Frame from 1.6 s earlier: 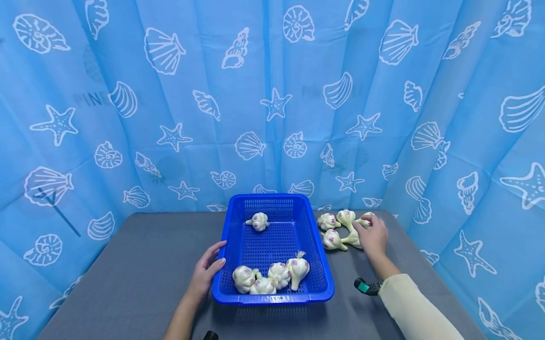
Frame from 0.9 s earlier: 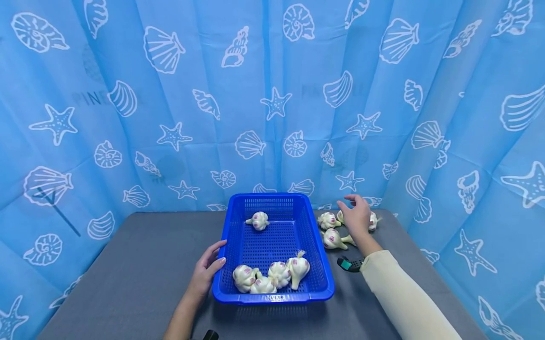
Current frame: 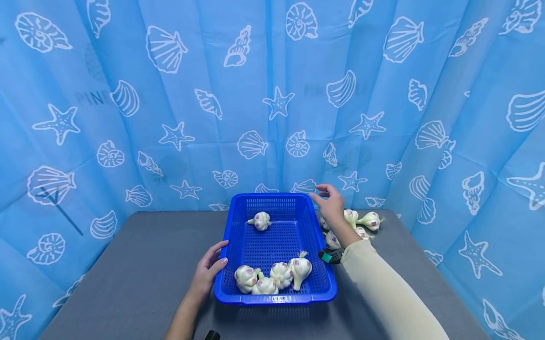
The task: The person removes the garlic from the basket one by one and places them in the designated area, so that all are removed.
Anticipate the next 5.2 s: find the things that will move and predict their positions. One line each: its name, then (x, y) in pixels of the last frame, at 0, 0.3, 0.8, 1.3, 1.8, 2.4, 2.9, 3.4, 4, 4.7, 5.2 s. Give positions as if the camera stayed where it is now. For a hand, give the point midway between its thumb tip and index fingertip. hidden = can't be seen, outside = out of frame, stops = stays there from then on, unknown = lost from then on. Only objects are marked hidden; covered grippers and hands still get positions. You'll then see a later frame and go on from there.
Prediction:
white garlic bulb: (261, 221) (261, 221) (261, 221) (261, 221) (261, 221) (261, 221) (260, 219) (259, 223) (260, 233) (266, 231) (269, 225)
right hand: (319, 191) (307, 192) (294, 196) (284, 203) (275, 206) (266, 212) (262, 218) (260, 224) (260, 231) (266, 230) (271, 224)

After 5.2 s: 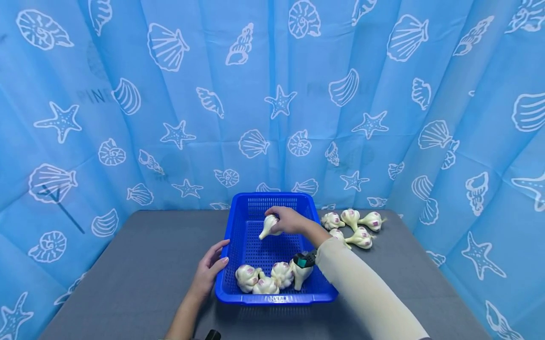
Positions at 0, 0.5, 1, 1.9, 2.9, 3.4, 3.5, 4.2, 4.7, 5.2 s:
white garlic bulb: (271, 225) (275, 223) (288, 223) (319, 216) (357, 223) (373, 225) (376, 225) (392, 232) (395, 238) (388, 239)
right hand: (272, 224) (275, 221) (289, 219) (321, 209) (360, 216) (375, 217) (379, 217) (396, 226) (399, 233) (396, 232)

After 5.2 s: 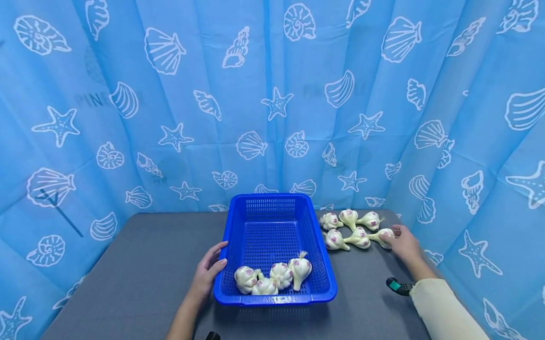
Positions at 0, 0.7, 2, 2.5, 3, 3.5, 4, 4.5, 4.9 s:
right hand: (394, 232) (391, 220) (343, 208) (325, 219) (311, 225) (297, 227) (283, 239) (274, 248) (274, 257)

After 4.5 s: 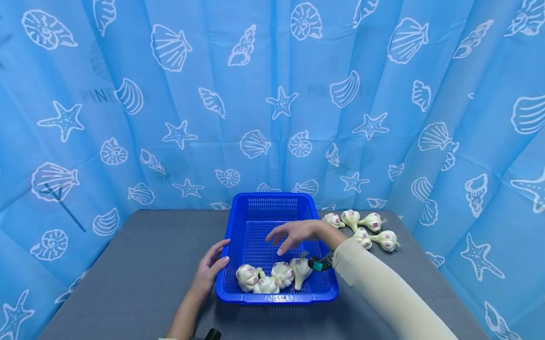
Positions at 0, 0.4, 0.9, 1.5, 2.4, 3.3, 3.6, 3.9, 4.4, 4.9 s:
white garlic bulb: (282, 275) (282, 275) (282, 275) (281, 277) (280, 275) (277, 251) (277, 243) (278, 237) (289, 226) (307, 221)
right hand: (277, 247) (276, 256) (277, 271) (279, 275) (278, 273) (278, 249) (280, 241) (282, 235) (292, 223) (313, 217)

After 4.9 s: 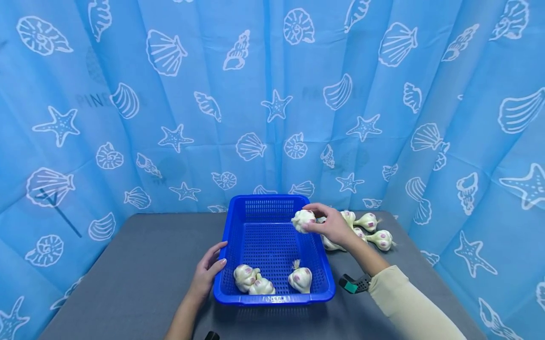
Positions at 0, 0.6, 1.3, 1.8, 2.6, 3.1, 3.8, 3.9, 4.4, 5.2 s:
white garlic bulb: (303, 221) (328, 225) (342, 244) (340, 255) (338, 260) stops
right hand: (308, 218) (333, 223) (346, 239) (345, 251) (343, 255) (345, 255) (346, 242) (345, 238) (332, 224) (297, 223)

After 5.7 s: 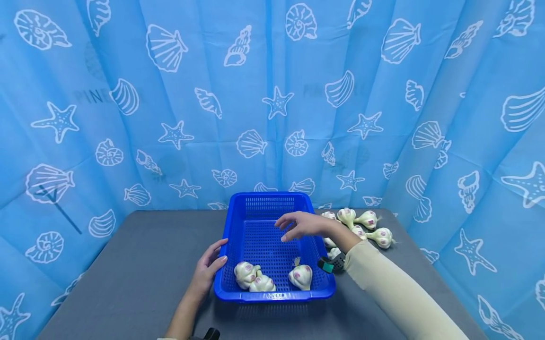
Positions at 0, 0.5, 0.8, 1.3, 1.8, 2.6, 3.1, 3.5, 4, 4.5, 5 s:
white garlic bulb: (301, 276) (301, 276) (301, 276) (295, 278) (290, 282) (283, 267) (283, 250) (289, 241) (300, 227) (318, 221) (339, 224)
right hand: (284, 234) (281, 250) (282, 260) (287, 273) (291, 283) (285, 266) (286, 248) (292, 237) (306, 221) (325, 214) (350, 219)

